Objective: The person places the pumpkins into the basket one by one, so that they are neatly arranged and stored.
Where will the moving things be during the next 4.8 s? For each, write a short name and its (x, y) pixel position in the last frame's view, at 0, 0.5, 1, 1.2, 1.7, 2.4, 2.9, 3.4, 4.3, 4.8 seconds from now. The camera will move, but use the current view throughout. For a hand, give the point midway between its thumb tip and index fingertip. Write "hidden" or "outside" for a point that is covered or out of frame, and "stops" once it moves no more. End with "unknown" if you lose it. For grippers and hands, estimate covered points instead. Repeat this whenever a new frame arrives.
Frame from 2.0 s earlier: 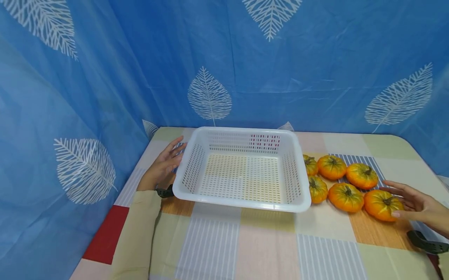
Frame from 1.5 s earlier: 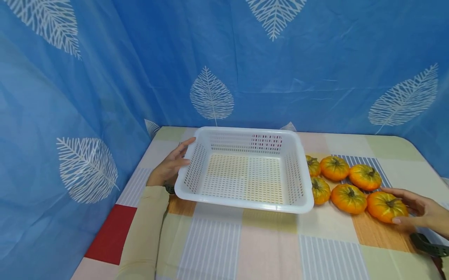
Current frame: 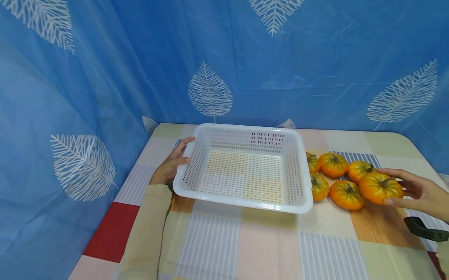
small orange pumpkin: (380, 188) (365, 177) (351, 171) (345, 170) (330, 163) (316, 157) (303, 154) (290, 150) (263, 144) (246, 143)
right hand: (380, 186) (366, 174) (354, 167) (348, 165) (334, 161) (321, 155) (307, 152) (293, 148) (264, 141) (249, 140)

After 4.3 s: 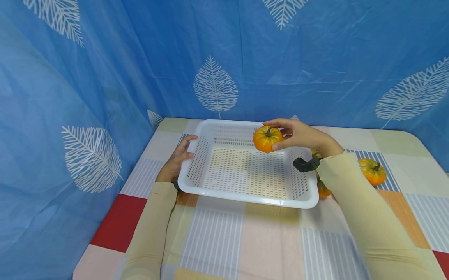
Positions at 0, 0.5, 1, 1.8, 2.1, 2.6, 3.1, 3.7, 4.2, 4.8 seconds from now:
small orange pumpkin: (268, 139) (252, 138) (240, 137) (225, 145) (224, 151) (224, 153) (222, 151) stops
right hand: (270, 136) (254, 135) (242, 135) (226, 142) (225, 149) (226, 151) (225, 148) (225, 147) (229, 144) (232, 134)

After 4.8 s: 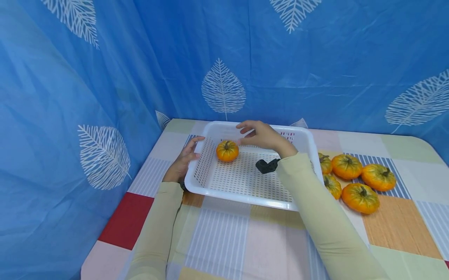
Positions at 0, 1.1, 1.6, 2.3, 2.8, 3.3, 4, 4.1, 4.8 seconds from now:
right hand: (239, 136) (253, 123) (260, 131) (279, 143) (294, 153) (306, 160) (320, 166) (323, 166) (338, 175)

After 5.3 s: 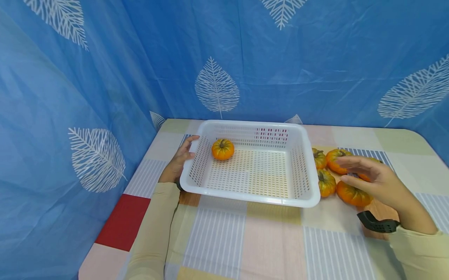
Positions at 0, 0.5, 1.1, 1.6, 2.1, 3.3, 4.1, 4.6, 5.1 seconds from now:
small orange pumpkin: (354, 194) (354, 194) (354, 194) (354, 194) (354, 194) (358, 187) (358, 179) (354, 171) (348, 168)
right hand: (343, 171) (351, 173) (356, 175) (357, 178) (357, 184) (358, 186) (360, 176) (357, 168) (355, 166)

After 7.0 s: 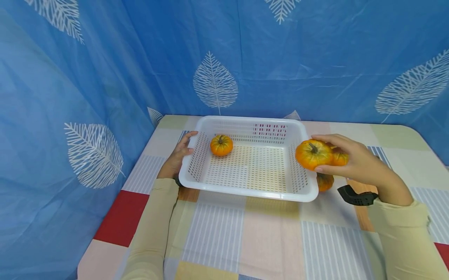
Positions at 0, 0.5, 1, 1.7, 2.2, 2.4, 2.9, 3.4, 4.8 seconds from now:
small orange pumpkin: (314, 155) (303, 151) (291, 148) (275, 144) (265, 140) (262, 140) (254, 139) (248, 137) (246, 148)
right hand: (319, 154) (308, 149) (294, 148) (277, 141) (266, 138) (263, 137) (256, 137) (250, 135) (248, 146)

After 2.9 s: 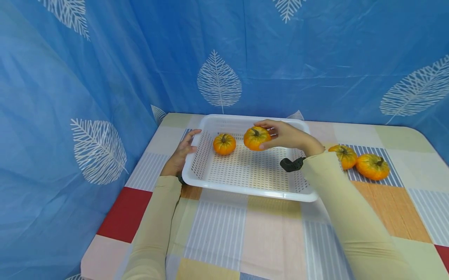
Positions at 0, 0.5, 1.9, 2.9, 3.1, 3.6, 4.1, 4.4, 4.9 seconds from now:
small orange pumpkin: (257, 138) (251, 136) (249, 147) stops
right hand: (259, 136) (253, 134) (251, 145) (249, 144) (249, 144) (254, 141) (255, 136) (256, 130) (256, 126)

